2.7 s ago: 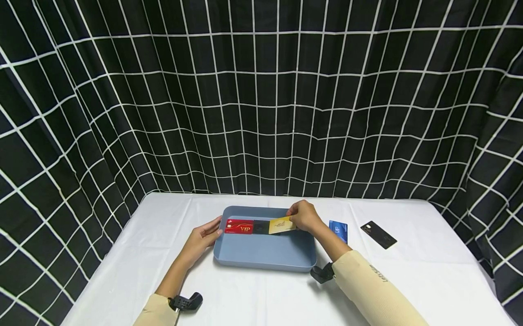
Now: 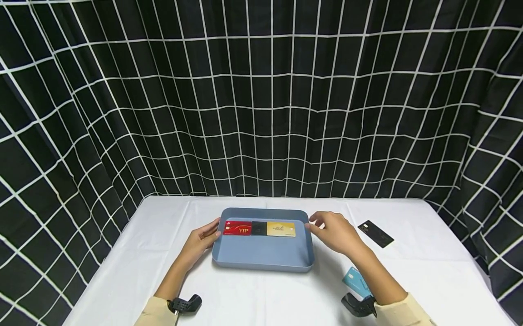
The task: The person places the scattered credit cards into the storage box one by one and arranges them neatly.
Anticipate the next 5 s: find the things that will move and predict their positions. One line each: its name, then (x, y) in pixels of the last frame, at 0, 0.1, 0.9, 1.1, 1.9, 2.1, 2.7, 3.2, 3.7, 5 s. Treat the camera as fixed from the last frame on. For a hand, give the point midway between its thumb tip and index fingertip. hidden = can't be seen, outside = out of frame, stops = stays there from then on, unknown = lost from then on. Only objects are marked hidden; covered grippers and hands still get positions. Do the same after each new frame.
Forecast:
teal VIP card: (356, 282) (356, 282) (356, 282) (364, 287) (363, 287) (364, 287) (357, 276) (351, 273) (335, 256) (277, 243)
right hand: (315, 218) (319, 223) (355, 264) (360, 270) (361, 271) (361, 272) (357, 260) (356, 260) (341, 244) (293, 227)

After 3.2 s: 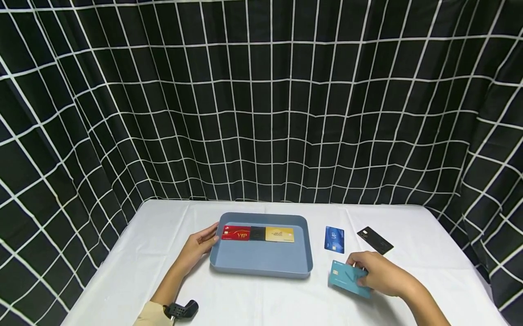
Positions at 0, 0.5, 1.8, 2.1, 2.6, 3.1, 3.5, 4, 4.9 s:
teal VIP card: (350, 280) (333, 262) (275, 248) (264, 243) (252, 244) (239, 245) (235, 247) stops
right hand: (355, 267) (340, 249) (292, 232) (283, 229) (273, 231) (261, 232) (257, 233) stops

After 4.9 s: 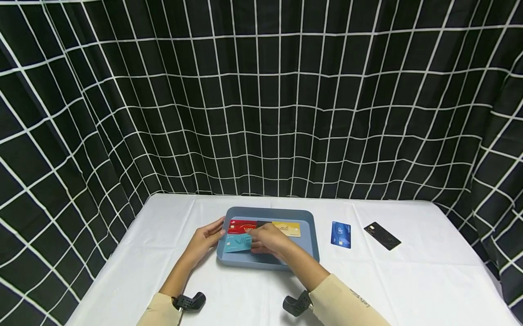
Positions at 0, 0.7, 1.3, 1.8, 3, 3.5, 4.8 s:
right hand: (262, 228) (266, 225) (284, 221) (314, 213) (366, 203) (385, 212) (387, 231)

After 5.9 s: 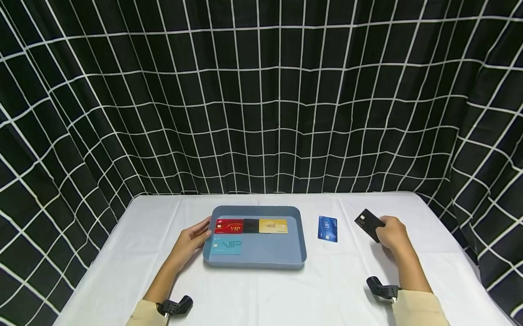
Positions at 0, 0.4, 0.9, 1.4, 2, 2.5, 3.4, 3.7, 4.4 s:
black credit card: (371, 225) (362, 217) (348, 205) (316, 207) (296, 219) (283, 227) (264, 242) (260, 243) (257, 243)
right hand: (381, 220) (371, 212) (356, 200) (328, 200) (309, 210) (297, 216) (277, 228) (275, 230) (272, 230)

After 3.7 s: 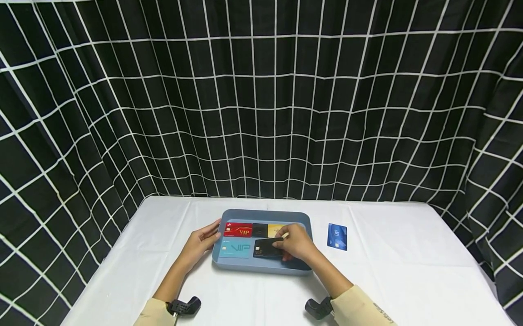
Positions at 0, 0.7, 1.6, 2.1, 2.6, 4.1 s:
right hand: (285, 235) (281, 235) (282, 231) (284, 230) (291, 226) (333, 229)

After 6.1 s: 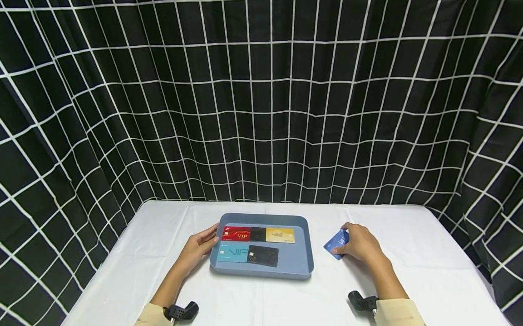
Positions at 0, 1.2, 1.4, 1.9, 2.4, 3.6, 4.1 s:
dark blue VIP card: (337, 244) (358, 247) (357, 247) (352, 238) (339, 237) (303, 240) (287, 244)
right hand: (343, 233) (367, 232) (369, 233) (362, 225) (352, 224) (319, 228) (304, 229)

